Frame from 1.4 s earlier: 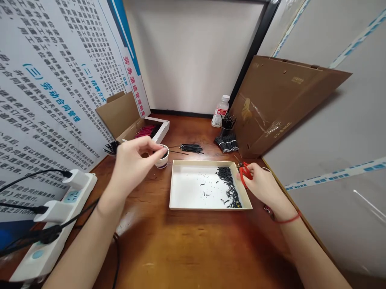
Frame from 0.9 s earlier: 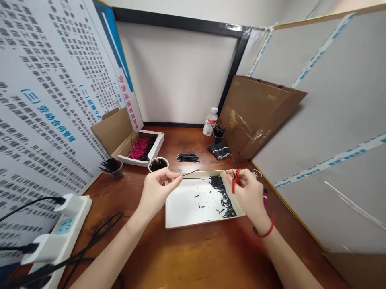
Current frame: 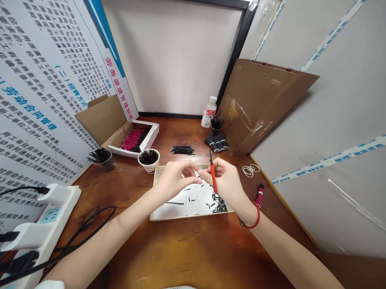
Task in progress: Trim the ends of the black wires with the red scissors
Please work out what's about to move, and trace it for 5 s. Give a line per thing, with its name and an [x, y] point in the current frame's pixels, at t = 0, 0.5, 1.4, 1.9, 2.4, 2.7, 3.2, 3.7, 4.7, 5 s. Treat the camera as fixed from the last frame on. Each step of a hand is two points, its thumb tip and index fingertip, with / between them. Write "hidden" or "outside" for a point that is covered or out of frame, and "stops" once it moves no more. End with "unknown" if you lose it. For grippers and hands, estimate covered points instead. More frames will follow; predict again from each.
red-handled scissors: [213, 172] [202, 186] [198, 190] stops
short black wire: [195, 173] [174, 174] [177, 179] stops
left hand: [201, 179]/[200, 176] [178, 172]/[180, 174] [182, 179]/[182, 179] stops
right hand: [194, 172]/[209, 173] [200, 190]/[199, 189] [199, 192]/[195, 191] [199, 193]/[196, 193] stops

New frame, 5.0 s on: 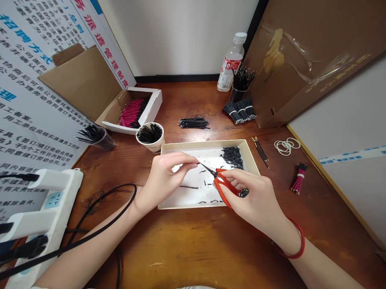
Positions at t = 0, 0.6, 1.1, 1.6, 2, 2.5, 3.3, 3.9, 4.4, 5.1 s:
red-handled scissors: [220, 178] [219, 178] [220, 178] [220, 178] [219, 178] [219, 178] [219, 178] [219, 177] [246, 168] [234, 171]
short black wire: [188, 165] [188, 164] [189, 165] [189, 165] [188, 165] [188, 165] [189, 165] [188, 162] [217, 144] [209, 153]
left hand: [195, 163]/[199, 166] [195, 163]/[199, 166] [196, 164]/[200, 166] [196, 163]/[200, 167] [195, 164]/[201, 167] [195, 164]/[201, 167] [195, 163]/[201, 167] [195, 161]/[199, 165] [217, 145]/[217, 149] [213, 154]/[217, 154]
right hand: [220, 182]/[218, 181] [220, 182]/[219, 183] [220, 182]/[218, 181] [220, 182]/[218, 183] [221, 182]/[216, 182] [220, 183]/[219, 185] [220, 182]/[217, 181] [221, 180]/[217, 181] [237, 164]/[236, 166] [235, 175]/[232, 171]

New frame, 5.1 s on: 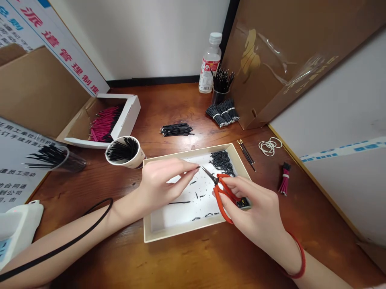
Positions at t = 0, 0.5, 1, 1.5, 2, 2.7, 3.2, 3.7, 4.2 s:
red-handled scissors: [220, 185] [218, 186] [220, 188] [220, 189] [220, 189] [220, 189] [220, 188] [220, 188] [230, 186]
short black wire: [191, 169] [190, 172] [190, 173] [190, 174] [189, 174] [190, 174] [190, 174] [191, 173] [192, 189]
left hand: [196, 170]/[199, 171] [196, 173]/[199, 174] [197, 173]/[198, 175] [197, 174]/[199, 176] [197, 174]/[199, 176] [197, 174]/[200, 175] [197, 173]/[200, 175] [195, 173]/[201, 173] [203, 179]/[204, 184]

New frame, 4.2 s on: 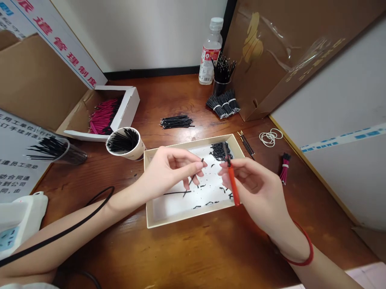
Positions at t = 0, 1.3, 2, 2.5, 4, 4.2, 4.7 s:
red-handled scissors: [231, 173] [222, 176] stops
short black wire: [193, 177] [194, 163] stops
right hand: [219, 174]/[220, 170] [225, 179]/[222, 178] [224, 180]/[221, 179] stops

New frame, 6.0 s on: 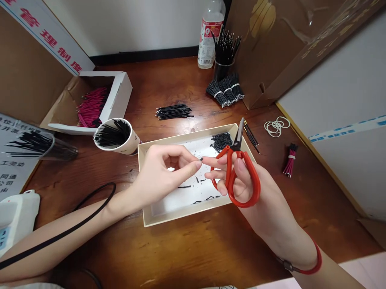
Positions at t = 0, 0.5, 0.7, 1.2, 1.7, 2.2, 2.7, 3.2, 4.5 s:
red-handled scissors: [236, 158] [234, 157] [234, 156] [230, 155] [185, 181] [215, 152] [229, 165] [216, 168] [216, 169]
short black wire: [195, 161] [197, 161] [197, 161] [173, 141] hidden hidden hidden hidden hidden
short black wire: [180, 187] [180, 187] [180, 187] [180, 187] [180, 187] [200, 171] [181, 152] stops
left hand: [202, 163]/[198, 173] [203, 163]/[193, 172] [203, 163]/[192, 172] [184, 138]/[174, 144] unknown
right hand: [232, 156]/[215, 162] [232, 155]/[216, 163] [231, 154]/[216, 161] [215, 160]/[218, 158] [187, 184]/[192, 185] [203, 184]/[209, 166] [220, 166]/[219, 165] [218, 171]/[214, 173] [217, 172]/[214, 173]

